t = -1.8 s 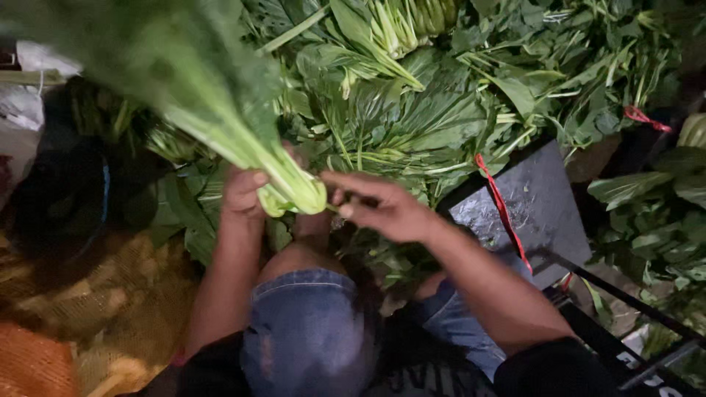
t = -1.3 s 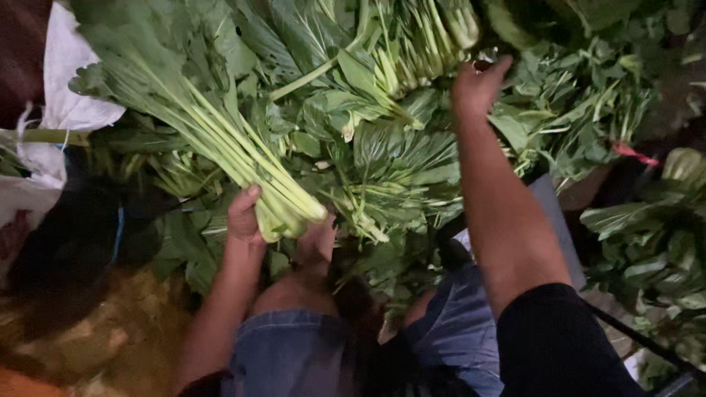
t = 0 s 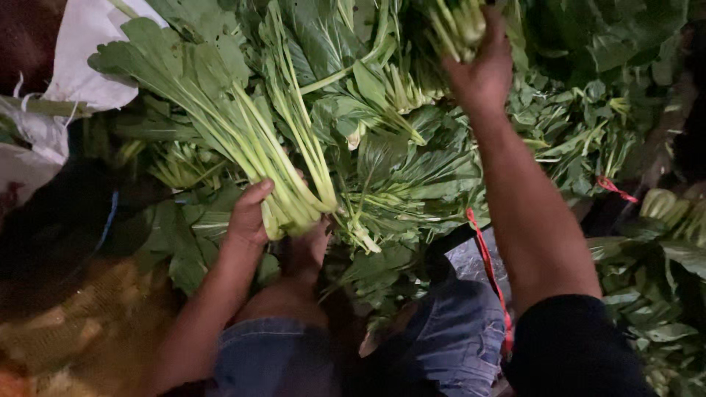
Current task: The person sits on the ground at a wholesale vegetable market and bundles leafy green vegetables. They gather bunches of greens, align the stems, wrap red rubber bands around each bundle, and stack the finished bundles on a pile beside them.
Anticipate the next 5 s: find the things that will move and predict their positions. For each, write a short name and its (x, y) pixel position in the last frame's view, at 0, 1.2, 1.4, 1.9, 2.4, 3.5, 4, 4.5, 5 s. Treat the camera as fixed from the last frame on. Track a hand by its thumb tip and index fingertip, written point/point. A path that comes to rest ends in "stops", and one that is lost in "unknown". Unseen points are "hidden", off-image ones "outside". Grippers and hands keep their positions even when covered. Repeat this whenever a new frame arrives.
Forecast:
large bunch of leafy greens: (232, 138) (292, 127) (298, 138) (302, 144) (308, 147) (325, 142) (332, 147) (338, 146) (324, 139)
handful of green stalks: (458, 24) (333, 118) (344, 128) (356, 133) (363, 135) (375, 134) (384, 136) (391, 135) (438, 94)
left hand: (268, 181)/(291, 167) (289, 164)/(310, 162) (295, 167)/(310, 166) (287, 172)/(309, 166) (301, 168)/(318, 168) (294, 159)/(333, 156) (300, 170)/(338, 162) (305, 167)/(339, 156) (305, 166)/(338, 155)
right hand: (449, 57)/(488, 6) (336, 193)/(370, 141) (356, 188)/(376, 152) (382, 159)/(371, 157) (381, 163)/(378, 165) (389, 185)/(383, 182) (378, 196)/(394, 168) (388, 194)/(397, 157) (497, 132)/(474, 126)

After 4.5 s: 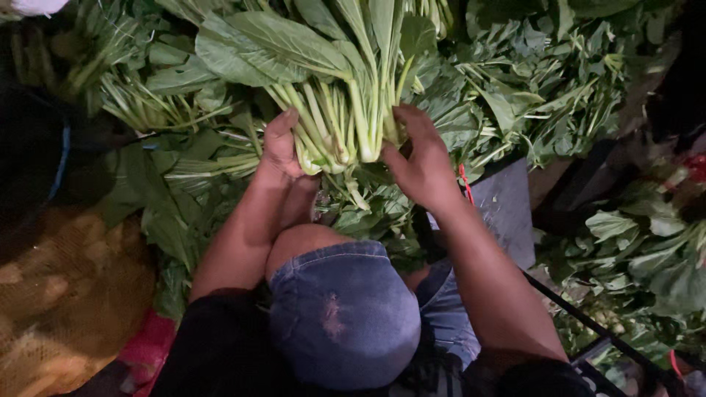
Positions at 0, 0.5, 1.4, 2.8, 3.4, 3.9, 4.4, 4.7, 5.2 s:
large bunch of leafy greens: (331, 88) (314, 81) (286, 86) (270, 88) (277, 85) (272, 83) (265, 91) (268, 92) (286, 93)
handful of green stalks: (392, 77) (446, 31) (486, 85) (448, 86) (592, 101) (355, 58) (383, 52) (404, 48) (308, 86)
left hand: (293, 112)/(330, 102) (292, 111)/(328, 101) (266, 114)/(307, 100) (293, 124)/(318, 115) (285, 118)/(317, 111) (297, 118)/(325, 113) (281, 130)/(306, 119) (288, 128)/(308, 124) (300, 130)/(307, 111)
right hand: (386, 144)/(398, 102) (509, 77)/(483, 70) (509, 141)/(501, 131) (474, 168)/(449, 144) (566, 135)/(592, 132) (359, 136)/(379, 109) (573, 123)/(599, 110) (363, 118)/(433, 62) (326, 169)/(339, 133)

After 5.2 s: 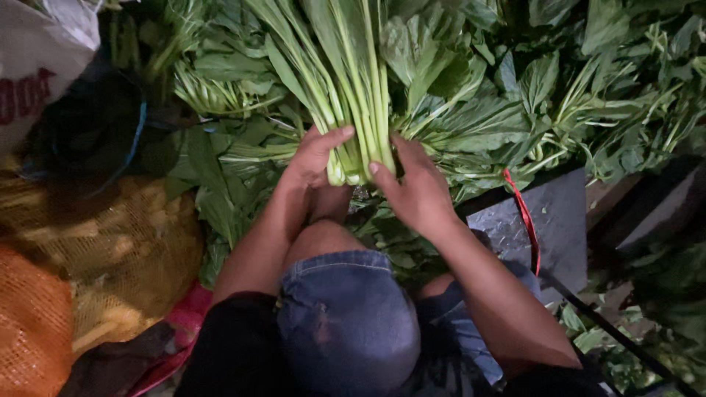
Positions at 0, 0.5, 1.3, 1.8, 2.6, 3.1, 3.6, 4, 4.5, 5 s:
large bunch of leafy greens: (342, 88) (318, 90) (331, 73) (652, 254) (526, 240) (504, 235) (503, 239) (503, 240) (508, 247) (508, 247)
red plastic tie: (527, 221) (527, 221) (527, 221) (527, 221) (527, 221) (527, 221) (527, 221) (527, 221) (598, 341) (543, 313)
left hand: (352, 127)/(360, 108) (314, 133)/(351, 115) (311, 151)/(305, 108) (545, 283)/(552, 235) (522, 253)/(508, 234) (494, 243)/(479, 200) (470, 217)/(491, 196) (472, 228)/(487, 206) (471, 243)/(497, 212) (460, 210)/(466, 207)
right hand: (374, 167)/(391, 131) (406, 101)/(426, 61) (341, 193)/(353, 132) (568, 355)/(603, 301) (479, 252)/(480, 238) (466, 259)/(465, 255) (465, 268)/(488, 270) (462, 269)/(478, 267) (494, 281)/(504, 279) (485, 287)/(487, 288)

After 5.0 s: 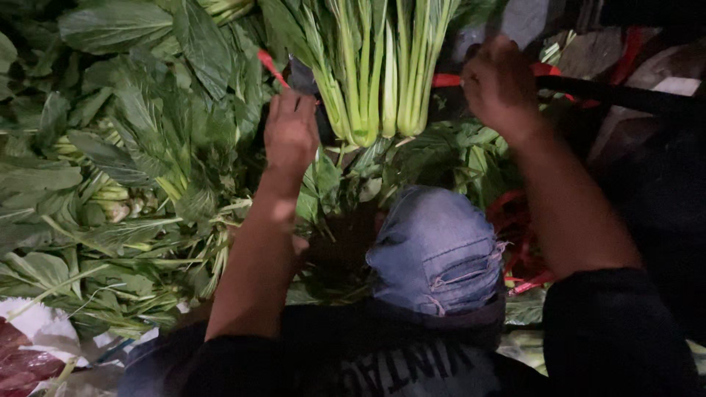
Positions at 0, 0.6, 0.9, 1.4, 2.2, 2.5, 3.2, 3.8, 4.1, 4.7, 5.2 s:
large bunch of leafy greens: (373, 55) (376, 33) (348, 30) stops
red plastic tie: (443, 81) (466, 68) stops
small bunch of leafy greens: hidden hidden hidden (147, 172) (147, 172) (159, 175) (147, 177) (46, 261) (65, 268) (83, 274) (66, 293)
single green stalk: (389, 72) (393, 48) outside hidden hidden hidden hidden hidden hidden hidden hidden
left hand: (314, 103)/(315, 90) (405, 120)/(341, 65) (415, 117)/(346, 65) (396, 113)/(366, 59) (261, 202)/(246, 175) (246, 180)/(236, 170) (245, 169)/(247, 162) (205, 224)/(169, 192) (168, 217)/(168, 199) (194, 234)/(173, 193) (192, 239)/(180, 229)
right hand: (467, 75)/(468, 74) (392, 84)/(405, 89) (547, 33)/(522, 16) (533, 186)/(531, 182) (231, 220)/(228, 203) (246, 171)/(254, 156) (242, 185)/(238, 169) (225, 240)/(213, 211) (209, 240)/(199, 211) (214, 227)/(217, 216) (209, 232)/(209, 216)

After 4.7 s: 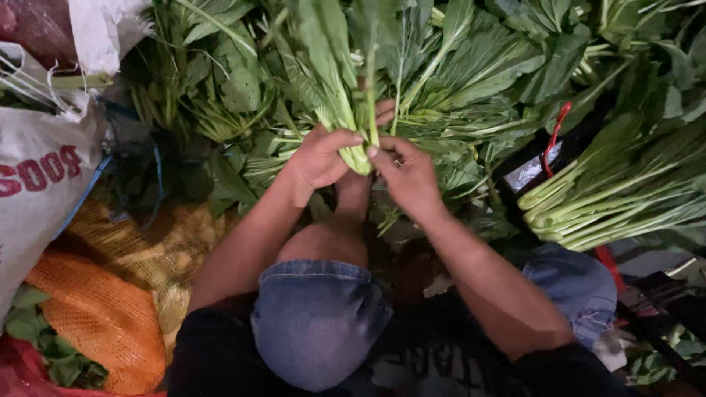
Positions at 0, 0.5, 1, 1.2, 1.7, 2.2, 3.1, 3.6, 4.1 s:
small bunch of leafy greens: (331, 88) (318, 89) (267, 88) (302, 68) (294, 69) (320, 90) (236, 125) (224, 132) (229, 126)
leafy mustard green plant: hidden hidden hidden (623, 30) (611, 44) (379, 51) (663, 114) (240, 133) (250, 130)
loose leaf scraps: hidden hidden hidden hidden hidden (486, 85) (486, 85) (444, 115) (427, 192)
left hand: (358, 141)/(372, 93) (339, 136)/(338, 117) (264, 99)/(267, 99) (313, 91)/(319, 88) (325, 100)/(335, 95) (363, 110)/(369, 104) (285, 167)/(282, 161) (250, 150)/(239, 124) (254, 143)/(251, 124)
right hand: (371, 153)/(373, 145) (371, 155)/(382, 144) (466, 204)/(467, 192) (578, 72)/(595, 50) outside/(702, 88) (414, 97)/(398, 110) (540, 127)/(595, 98) (390, 162)/(390, 146) (471, 277)/(452, 228)

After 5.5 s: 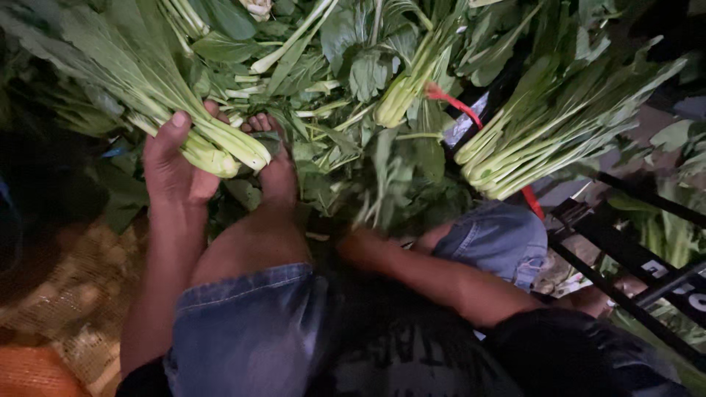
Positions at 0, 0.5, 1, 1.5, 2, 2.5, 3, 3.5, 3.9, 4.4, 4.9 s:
small bunch of leafy greens: (149, 99) (133, 84) (171, 72) (193, 61) (118, 95) (91, 103) (98, 100) (95, 99) outside (145, 18) (133, 34)
leafy mustard green plant: (182, 99) (161, 82) (189, 60) (220, 42) (165, 61) (105, 83) (109, 88) (109, 88) (31, 10) (167, 11) (151, 27)
leafy green sprig: hidden hidden outside outside (256, 122) hidden hidden hidden hidden hidden hidden
left hand: (181, 124)/(190, 97) (181, 122)/(171, 87) (214, 103)/(220, 62) (237, 87)/(251, 64) (186, 134)/(160, 120) (161, 136)/(164, 107) (166, 138)/(166, 113) (160, 138)/(167, 109) (114, 96)/(96, 43) (178, 83)/(197, 58) (167, 97)/(189, 75)
right hand: (341, 238)/(336, 235) (356, 43)/(360, 22) outside (250, 82)/(251, 23) (347, 163)/(327, 126) outside outside outside outside outside outside

